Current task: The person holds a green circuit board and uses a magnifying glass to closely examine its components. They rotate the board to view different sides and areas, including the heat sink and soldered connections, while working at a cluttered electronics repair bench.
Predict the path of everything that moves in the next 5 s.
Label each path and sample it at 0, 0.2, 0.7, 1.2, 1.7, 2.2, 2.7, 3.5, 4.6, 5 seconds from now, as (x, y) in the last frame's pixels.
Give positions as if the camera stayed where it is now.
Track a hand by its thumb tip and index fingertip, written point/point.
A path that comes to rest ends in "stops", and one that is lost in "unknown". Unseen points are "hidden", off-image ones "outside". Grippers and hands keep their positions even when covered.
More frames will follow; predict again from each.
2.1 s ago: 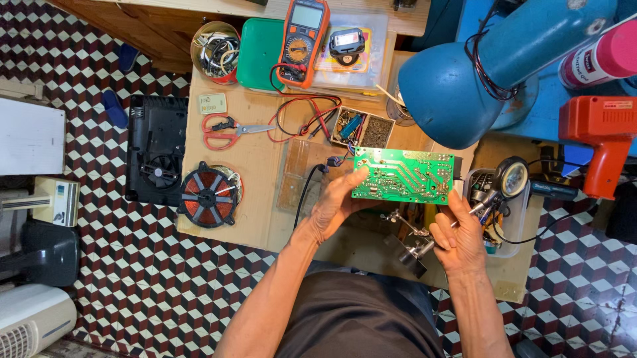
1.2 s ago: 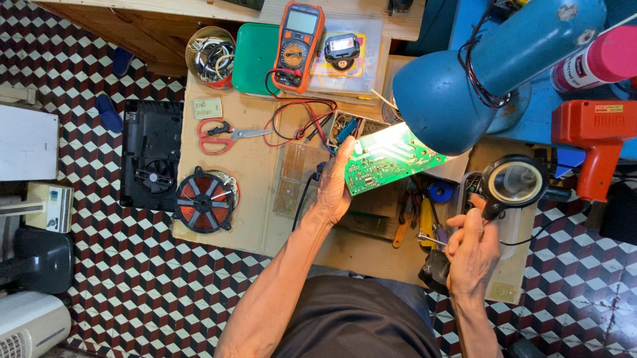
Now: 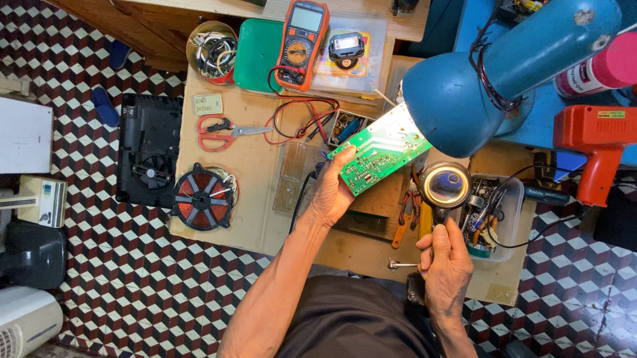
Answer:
magnifying glass with clip stand: (442, 209) (438, 210) (431, 208) (420, 201) (401, 205) (403, 203) stops
right hand: (439, 231)/(438, 214) (434, 232)/(433, 215) (431, 229)/(428, 212) (420, 221)/(421, 202) (403, 226)/(406, 202) (406, 224)/(406, 201) (406, 223)/(408, 201) stops

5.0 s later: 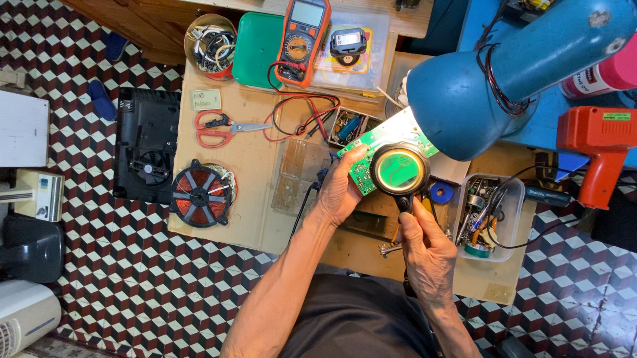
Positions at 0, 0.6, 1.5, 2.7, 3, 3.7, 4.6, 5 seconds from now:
green circuit board with heat sink and cord: (386, 140) (386, 140) (390, 141) (360, 186) (367, 214) (383, 196) (392, 194) (392, 195)
magnifying glass with clip stand: (403, 199) (403, 199) (394, 201) (459, 204) (435, 192) (437, 205) (473, 217) (474, 219)
left hand: (361, 149)/(374, 140) (361, 149)/(374, 139) (359, 148)/(373, 138) (324, 178)/(337, 172) (333, 189)/(349, 195) (327, 170)/(339, 163) (347, 173)/(363, 170) (350, 176)/(365, 174)
right hand: (405, 220)/(408, 196) (403, 220)/(408, 196) (397, 224)/(402, 200) (433, 219)/(432, 204) (424, 208)/(415, 196) (445, 206)/(417, 228) (445, 207)/(433, 225) (444, 210)/(427, 225)

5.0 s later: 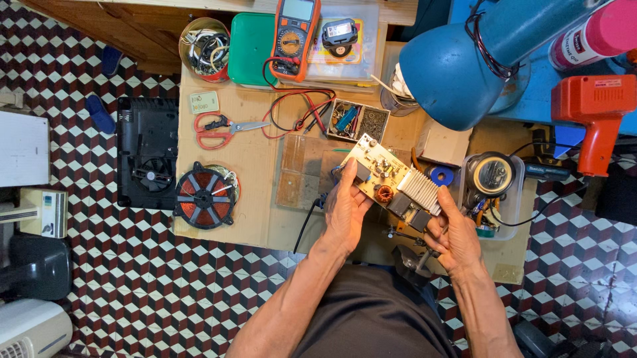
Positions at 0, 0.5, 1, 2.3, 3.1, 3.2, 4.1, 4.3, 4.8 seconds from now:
left hand: (349, 165)/(364, 163) (353, 168)/(366, 166) (354, 173)/(365, 166) (332, 171)/(351, 165) stops
right hand: (445, 192)/(430, 208) (442, 192)/(428, 207) (441, 193)/(426, 207) (437, 200)/(421, 209) stops

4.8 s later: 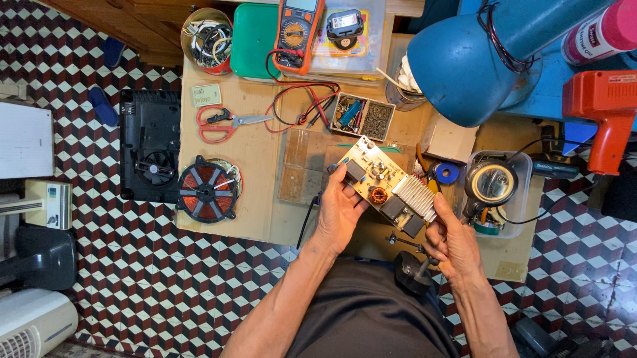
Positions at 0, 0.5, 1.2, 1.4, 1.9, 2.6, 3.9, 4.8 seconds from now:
magnifying glass with clip stand: (473, 206) (474, 206) (472, 207) (472, 207) (470, 210) (466, 208) (467, 212) (451, 222)
left hand: (340, 167)/(358, 164) (342, 167)/(360, 164) (346, 176)/(364, 172) (360, 192)/(365, 174) (363, 194)/(369, 172) (361, 183)/(372, 191) (348, 174)/(363, 169) (335, 164)/(345, 155)
right hand: (441, 200)/(428, 216) (442, 200)/(430, 215) (439, 201)/(430, 216) (439, 203)/(432, 217) (437, 204)/(433, 217) (437, 204)/(435, 221) (432, 210)/(423, 220) (411, 228)/(408, 237)

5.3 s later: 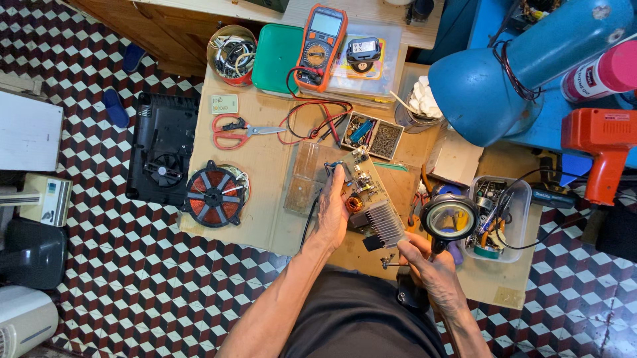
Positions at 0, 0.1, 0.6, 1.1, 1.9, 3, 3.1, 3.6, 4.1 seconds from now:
green circuit board with heat sink and cord: (370, 200) (367, 197) (364, 183) (372, 187) (390, 172) outside outside (230, 230) (186, 224)
magnifying glass with clip stand: (439, 243) (441, 242) (448, 237) (458, 241) (477, 262) (343, 263) (348, 287) outside (499, 357)
left hand: (336, 170)/(348, 164) (331, 170)/(343, 163) (328, 181)/(342, 178) (346, 203)/(354, 209) (393, 184)/(391, 154) outside outside (173, 238)/(184, 216) (108, 249)/(130, 221)
right hand: (405, 244)/(399, 239) (411, 238)/(397, 241) (424, 233)/(409, 236) (439, 236)/(419, 239) (458, 253)/(433, 252) (335, 272)/(317, 272) (338, 295)/(328, 313) (512, 346)/outside (459, 334)/outside

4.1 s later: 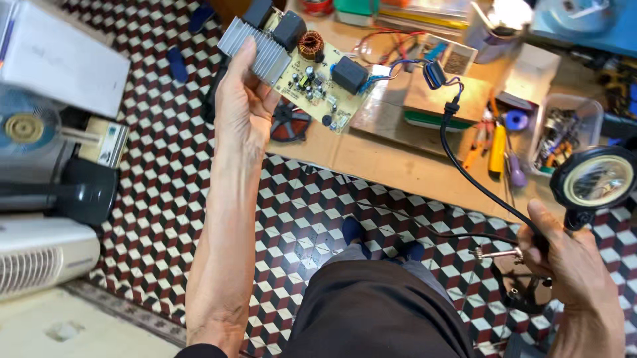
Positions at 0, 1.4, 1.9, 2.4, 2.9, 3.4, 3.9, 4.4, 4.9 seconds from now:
green circuit board with heat sink and cord: (297, 66) (97, 142) outside outside outside outside (189, 71) (357, 26) (434, 51)
magnifying glass with clip stand: (575, 219) (245, 146) (241, 92) (243, 87) (264, 55) (235, 108) outside outside outside
left hand: (247, 48)/(259, 42) (35, 158)/(50, 152) outside outside outside outside (152, 34)/(178, 32) (349, 17)/outside outside/(469, 4)
right hand: (533, 204)/(525, 239) (230, 146)/(223, 163) (234, 85)/(223, 93) (236, 83)/(231, 93) (265, 38)/(258, 31) (231, 88)/(229, 103) (318, 354)/(311, 357) outside outside

